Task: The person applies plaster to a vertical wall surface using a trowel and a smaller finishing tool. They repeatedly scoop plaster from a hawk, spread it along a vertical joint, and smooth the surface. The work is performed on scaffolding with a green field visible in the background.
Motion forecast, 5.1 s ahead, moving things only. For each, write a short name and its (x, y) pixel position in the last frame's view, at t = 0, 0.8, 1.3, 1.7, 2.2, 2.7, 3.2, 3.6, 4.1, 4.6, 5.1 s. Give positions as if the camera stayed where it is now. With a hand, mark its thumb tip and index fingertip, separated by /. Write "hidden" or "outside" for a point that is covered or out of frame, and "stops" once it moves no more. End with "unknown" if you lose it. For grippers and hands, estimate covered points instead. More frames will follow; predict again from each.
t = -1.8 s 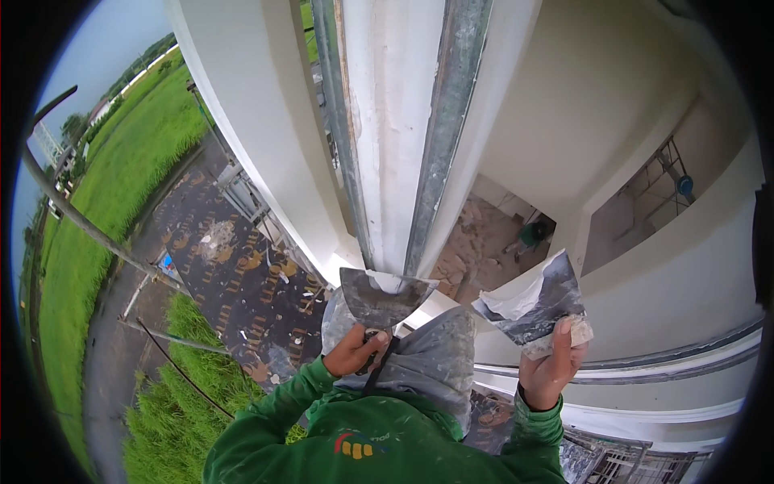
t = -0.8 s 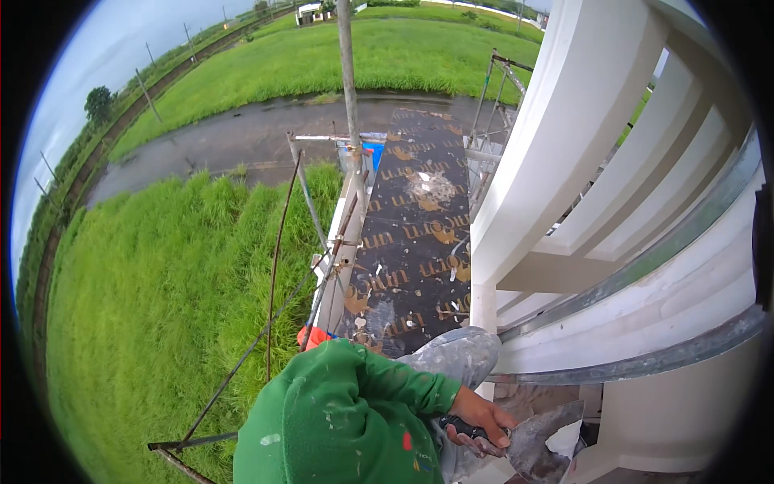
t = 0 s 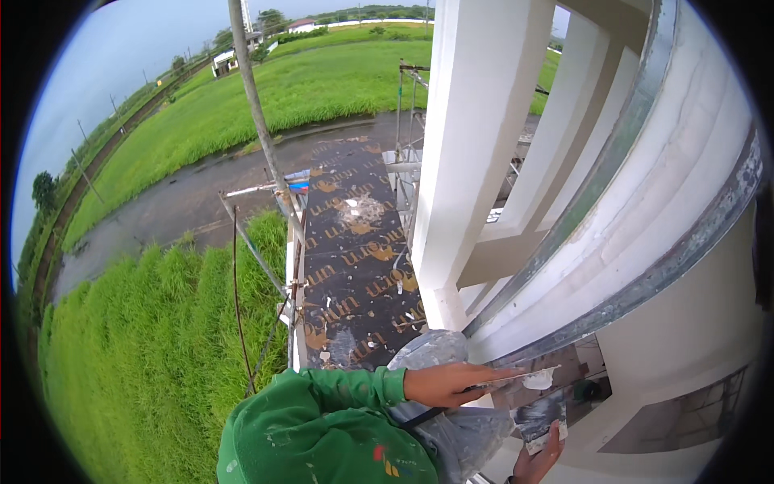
wide putty knife with black handle: (508, 380) (488, 392) (528, 381) (533, 338) (483, 286) (461, 272) (458, 274) (489, 295) (557, 393) (531, 382) (493, 332)
small flat rectangular metal scraper: (541, 419) (592, 453) (600, 446) (583, 409) hidden hidden hidden (743, 221) (606, 412) (577, 432) hidden
left hand: (481, 393)/(517, 368) (460, 403)/(468, 415) (495, 421)/(476, 417) (513, 390)/(518, 369) (471, 330)/(467, 329) (441, 319)/(447, 296) (445, 313)/(447, 304) (472, 337)/(480, 322) (514, 400)/(544, 398) (502, 371)/(543, 370) (484, 351)/(493, 340)
right hand: (545, 430)/(550, 419) (575, 472)/(589, 456) (577, 455)/(593, 441) (574, 436)/(576, 419) unknown

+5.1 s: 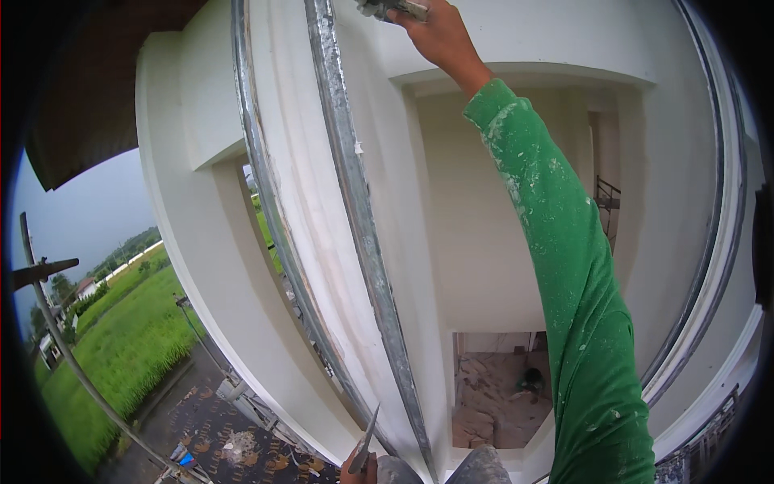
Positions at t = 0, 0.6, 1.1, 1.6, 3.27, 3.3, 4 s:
wide putty knife with black handle: (364, 444) (338, 454) (350, 444) (335, 453) (358, 449) (360, 451) (402, 435)
small flat rectangular metal scraper: (387, 7) (366, 25) (384, 4) (391, 175) (369, 51) (371, 67) (454, 387)
left hand: (374, 458)/(371, 447) (357, 468)/(359, 482) (368, 464)/(364, 464) (360, 476)/(359, 482) (362, 475)/(360, 461) (364, 476)/(363, 462) (383, 463)/(406, 452)
right hand: (402, 17)/(386, 4) (372, 40)/(359, 21) (395, 16)/outside (416, 196)/(384, 164) (380, 61)/(370, 45) (386, 81)/(374, 63) (456, 401)/(437, 371)

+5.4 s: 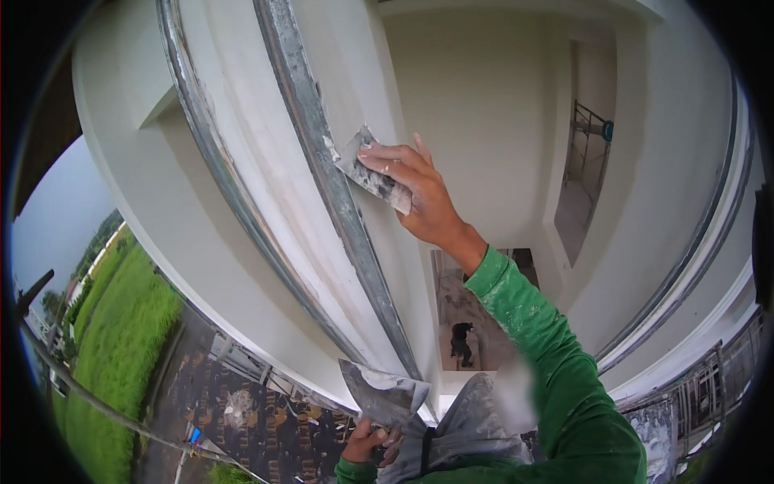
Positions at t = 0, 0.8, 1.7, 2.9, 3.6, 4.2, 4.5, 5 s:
wide putty knife with black handle: (383, 398) (408, 396) (439, 400) (471, 394) (439, 373) (355, 382) (368, 379) (348, 383)
small flat rectangular metal scraper: (374, 171) (466, 355) (511, 363) (513, 354) (531, 349) (487, 382) (511, 256) outside
left hand: (381, 432)/(391, 410) (385, 429)/(409, 408) (414, 425)/(437, 413) (453, 429)/(467, 413) (439, 414)/(442, 401) (375, 421)/(367, 403) (379, 421)/(377, 411) (364, 423)/(359, 405)
right hand: (396, 190)/(363, 162) (494, 362)/(466, 355) (511, 388)/(503, 360) (503, 369)/(506, 334) (532, 366)/(525, 348) (495, 390)/(488, 385) (520, 260)/(514, 244) outside

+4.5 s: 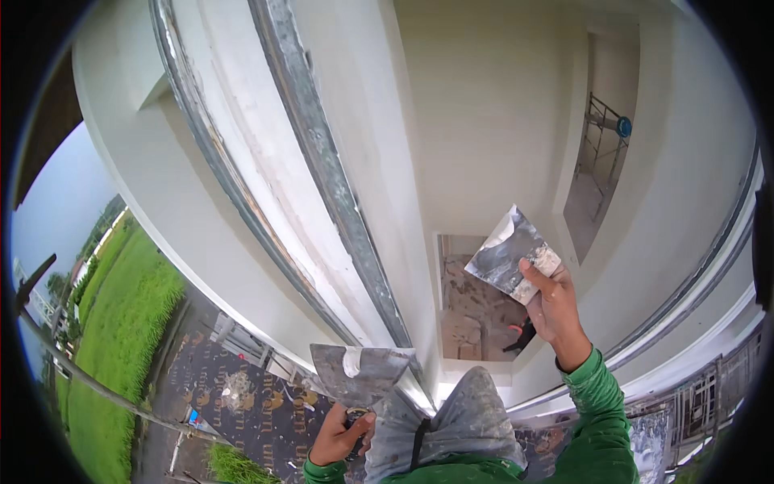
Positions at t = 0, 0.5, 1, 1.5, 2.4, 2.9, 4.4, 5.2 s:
wide putty knife with black handle: (359, 376) (339, 379) (313, 383) (321, 398) (318, 386) (328, 392) (338, 385) (357, 400)
small flat rectangular metal scraper: (513, 255) hidden hidden (364, 168) (365, 149) (366, 137) hidden (388, 226)
left hand: (370, 420)/(368, 409) (355, 420)/(350, 402) (334, 424)/(328, 408) (338, 432)/(332, 411) (339, 423)/(332, 404) (346, 431)/(339, 410) (346, 418)/(344, 389) (354, 434)/(362, 411)

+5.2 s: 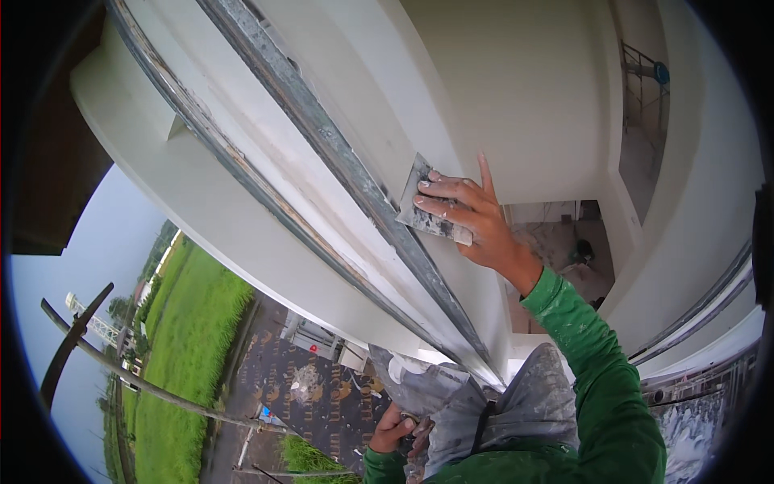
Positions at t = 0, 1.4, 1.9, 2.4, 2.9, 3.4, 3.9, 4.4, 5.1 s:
wide putty knife with black handle: (415, 386) (389, 376) (395, 389) (406, 393) (450, 378) (508, 396) (489, 408) (519, 392) (506, 391)
small flat rectangular metal scraper: (433, 203) hidden (389, 126) (460, 259) (506, 363) (558, 399) (542, 422) (588, 391) (651, 346)
left hand: (410, 421)/(420, 397) (391, 411)/(397, 383) (390, 424)/(402, 397) (402, 425)/(409, 397) (439, 406)/(457, 384) (498, 389)/(514, 376) (468, 430)/(496, 420) (504, 421)/(510, 416) (504, 419)/(498, 427)

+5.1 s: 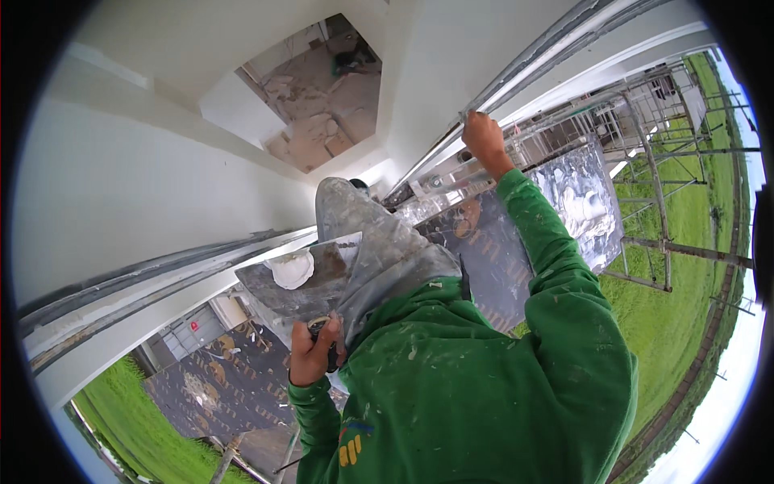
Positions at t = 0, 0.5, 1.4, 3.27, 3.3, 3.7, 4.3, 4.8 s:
wide putty knife with black handle: (306, 287) (297, 293) (277, 300) (347, 275) (350, 275) (349, 244) (342, 216) (383, 273)
small flat rectangular metal scraper: (467, 120) (434, 155) (426, 134) (402, 302) (393, 297) (437, 164) (382, 245) (327, 302)
left hand: (331, 321)/(334, 330) (328, 320)/(331, 320) (297, 310)/(297, 312) (328, 317)/(352, 293) (329, 324)/(355, 299) (359, 288)/(358, 269) (363, 263)/(362, 252) (320, 298)/(286, 252)
right hand: (471, 125)/(473, 122) (441, 149)/(442, 149) (431, 139)/(427, 131) (404, 283)/(378, 265) (408, 285)/(375, 273) (457, 177)/(449, 174) (367, 293)/(357, 261) (427, 278)/(408, 246)

